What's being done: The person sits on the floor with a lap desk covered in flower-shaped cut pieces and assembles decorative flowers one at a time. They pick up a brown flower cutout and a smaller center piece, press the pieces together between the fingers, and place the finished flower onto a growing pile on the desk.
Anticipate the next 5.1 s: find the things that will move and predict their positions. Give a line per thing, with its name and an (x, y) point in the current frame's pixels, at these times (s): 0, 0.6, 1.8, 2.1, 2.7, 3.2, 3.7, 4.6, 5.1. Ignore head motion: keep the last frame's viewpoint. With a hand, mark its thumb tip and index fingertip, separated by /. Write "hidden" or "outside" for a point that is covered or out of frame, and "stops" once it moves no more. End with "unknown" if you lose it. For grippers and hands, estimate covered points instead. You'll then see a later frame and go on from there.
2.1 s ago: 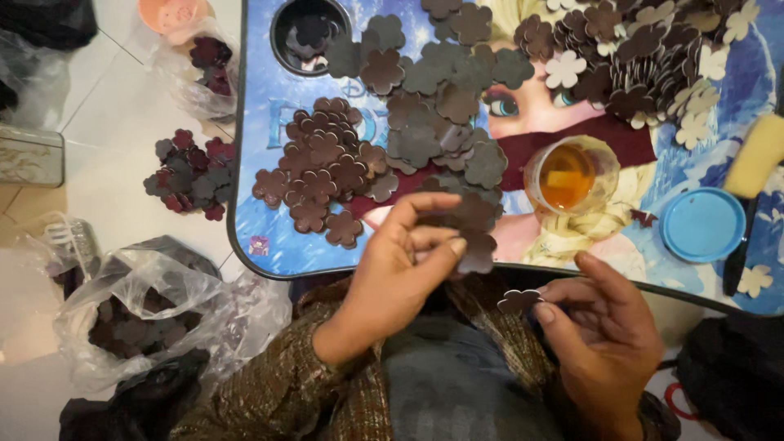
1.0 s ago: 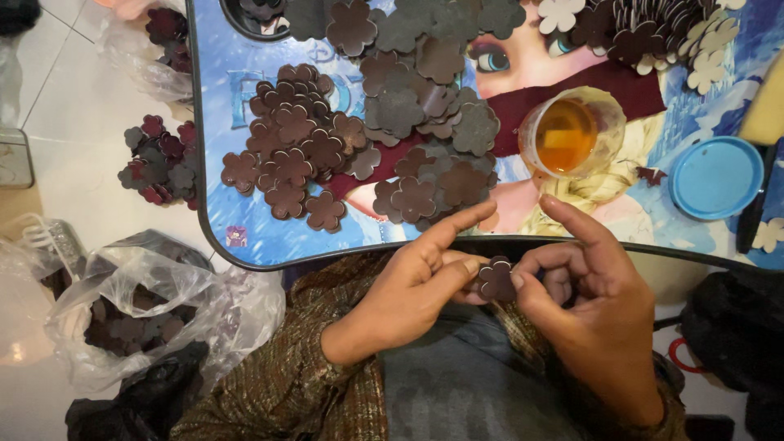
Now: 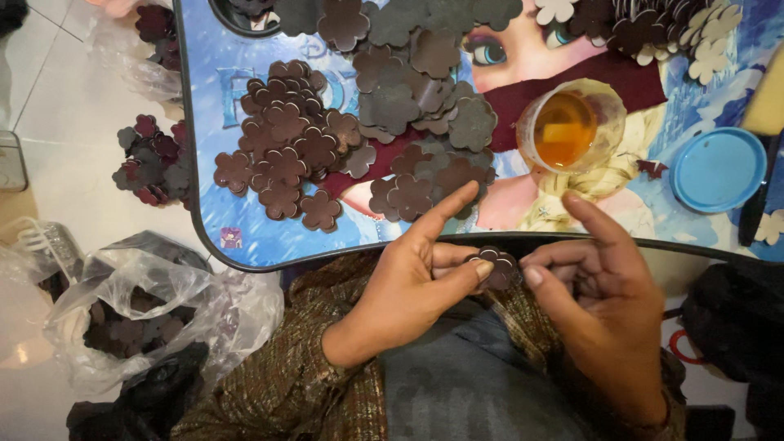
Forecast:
large brown flower cutout: (495, 269) (501, 268) (496, 258) (495, 259) (494, 260) (483, 254) hidden hidden (298, 143)
small brown flower piece with white backing: (495, 269) (501, 267) (496, 256) (495, 256) (494, 257) (483, 253) hidden hidden (298, 143)
left hand: (483, 270)/(469, 188) (488, 276)/(461, 181) (483, 279)/(457, 180) (481, 280)/(458, 179) (486, 285)/(459, 181) (471, 269)/(445, 171) (351, 192)/(298, 108) (449, 200)/(450, 161) (475, 230)/(476, 179)
right hand: (533, 274)/(573, 195) (525, 272)/(561, 192) (508, 261)/(546, 190) (506, 261)/(544, 187) (512, 262)/(547, 185) (498, 271)/(537, 189) (500, 250)/(561, 175) (644, 30)/outside (508, 257)/(521, 241)

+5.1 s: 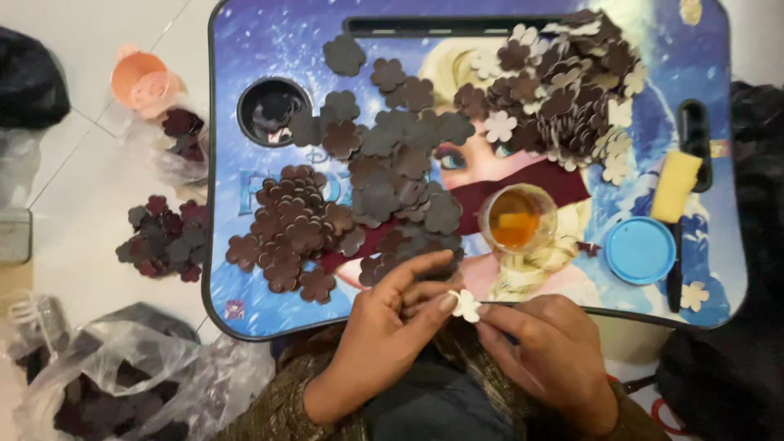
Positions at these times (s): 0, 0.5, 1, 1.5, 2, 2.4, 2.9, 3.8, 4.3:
small brown flower piece with white backing: (466, 305) (443, 289) (443, 284) (439, 281) (455, 304) (453, 309) (456, 317) (472, 296) (475, 297)
left hand: (448, 304)/(448, 260) (434, 292)/(433, 261) (431, 289)/(433, 260) (425, 283)/(426, 249) (436, 301)/(431, 245) (434, 305)/(429, 249) (433, 308)/(431, 252) (413, 167)/(397, 141) (405, 180)/(402, 171)
right hand: (478, 327)/(486, 313) (495, 254)/(521, 218) (499, 255)/(526, 225) (493, 289)/(526, 264) (483, 336)/(466, 315) (476, 331)/(457, 310) (498, 328)/(514, 307) (491, 306)/(524, 268) (495, 309)/(529, 265)

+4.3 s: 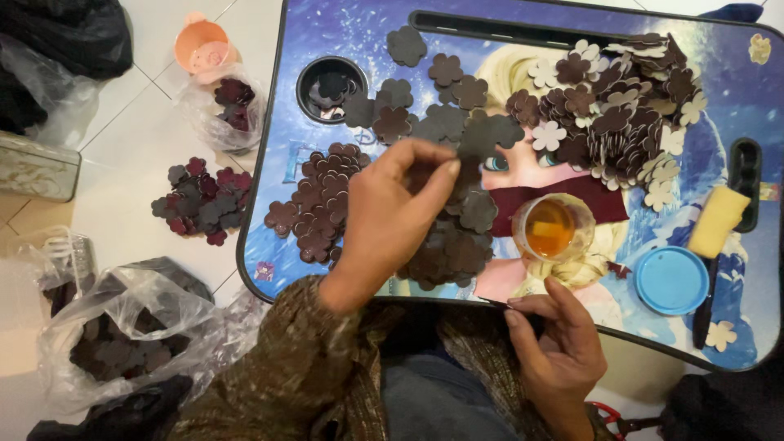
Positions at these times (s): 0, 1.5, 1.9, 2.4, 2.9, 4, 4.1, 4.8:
small brown flower piece with white backing: (494, 301) (476, 317) (457, 326) (450, 321) (450, 313) (457, 311) stops
large brown flower cutout: (424, 174) (447, 311) (451, 321) (448, 321) (449, 313) (457, 312) stops
left hand: (448, 173)/(446, 165) (413, 291)/(439, 267) (415, 299)/(442, 274) (422, 304)/(441, 271) (426, 303)/(438, 265) (448, 325)/(435, 258) (448, 327)/(435, 260) (451, 328)/(441, 262)
right hand: (512, 317)/(554, 278) (499, 323)/(541, 251) (483, 325)/(515, 255) (471, 318)/(511, 250) (471, 311)/(521, 250) (472, 326)/(523, 260) stops

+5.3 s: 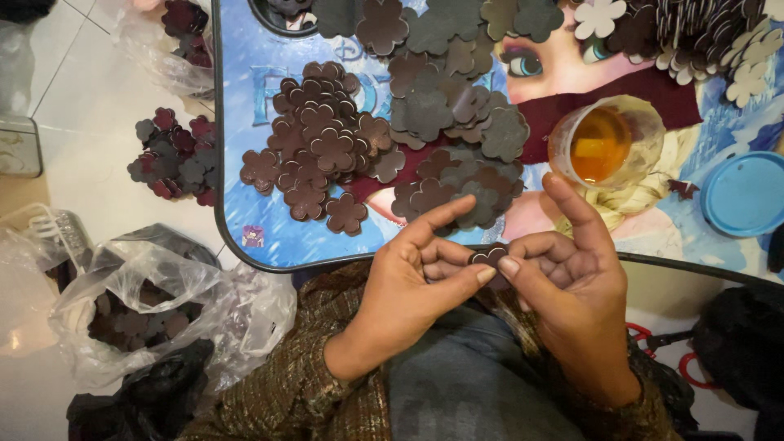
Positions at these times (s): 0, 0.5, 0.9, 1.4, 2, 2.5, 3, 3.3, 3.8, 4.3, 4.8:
small brown flower piece with white backing: (490, 257) (489, 258) (490, 263) (493, 265) (498, 266) (492, 266) (489, 269) (490, 274) hidden hidden hidden
large brown flower cutout: (490, 258) (489, 259) (490, 263) (493, 266) (498, 266) (492, 267) (489, 270) (490, 275) hidden hidden hidden
left hand: (481, 276)/(468, 203) (485, 277)/(468, 202) (475, 271)/(463, 205) (481, 273)/(470, 209) (472, 256)/(472, 205) (480, 272)/(468, 208) (487, 282)/(478, 216) (488, 286)/(490, 231) (335, 190)/(290, 122) (429, 168)/(430, 128) (430, 173)/(439, 146)
right hand: (512, 266)/(553, 182) (512, 265)/(555, 181) (545, 253)/(576, 185) (514, 279)/(545, 213) (516, 272)/(546, 210) (534, 268)/(557, 210) (510, 284)/(549, 211) (520, 283)/(575, 204) (541, 261)/(574, 192) outside (757, 15)/outside

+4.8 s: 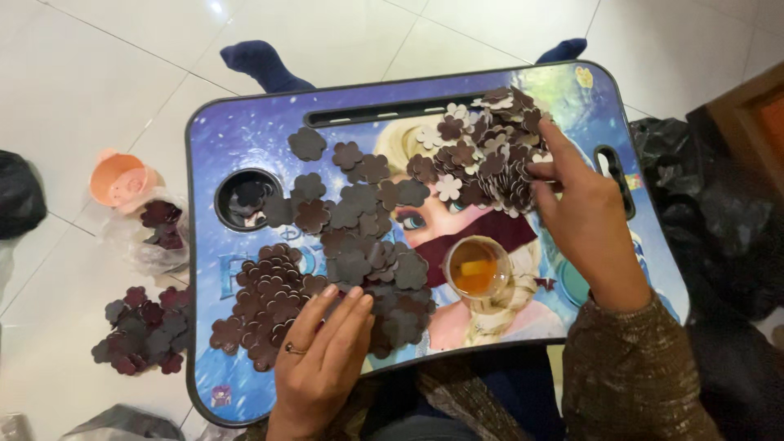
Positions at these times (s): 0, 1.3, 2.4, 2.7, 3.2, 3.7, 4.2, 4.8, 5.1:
small brown flower piece with white backing: (541, 160) (429, 348) (429, 348) (440, 352) (439, 359) (443, 363) (451, 373) (470, 340) (463, 344)
left hand: (365, 317)/(365, 299) (422, 354)/(423, 338) (412, 353)/(409, 318) (422, 357)/(418, 319) (422, 362)/(416, 318) (425, 363)/(419, 318) (436, 362)/(437, 324) (356, 331)/(353, 311) (376, 339)/(365, 314)
right hand: (535, 185)/(548, 118) (462, 306)/(481, 267) (467, 345)/(491, 307) (483, 378)/(461, 364) (469, 372)/(444, 356) (495, 346)/(488, 341) (468, 372)/(481, 343) (492, 344)/(504, 306) (483, 346)/(494, 309)

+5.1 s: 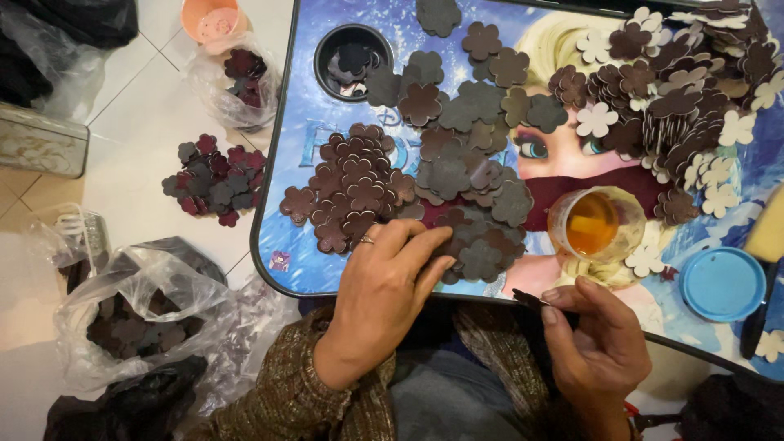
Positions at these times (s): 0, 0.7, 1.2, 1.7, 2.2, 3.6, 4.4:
left hand: (447, 262)/(446, 232) (472, 267)/(469, 247) (454, 258)/(468, 252) (448, 260)/(450, 235) (491, 259)/(495, 229) (485, 250)/(480, 237) (489, 264)/(496, 258)
right hand: (551, 310)/(586, 278) (546, 319)/(583, 282) (546, 319)/(584, 279) (549, 320)/(587, 278) (544, 321)/(581, 282) (536, 318)/(572, 281) (536, 319)/(571, 281)

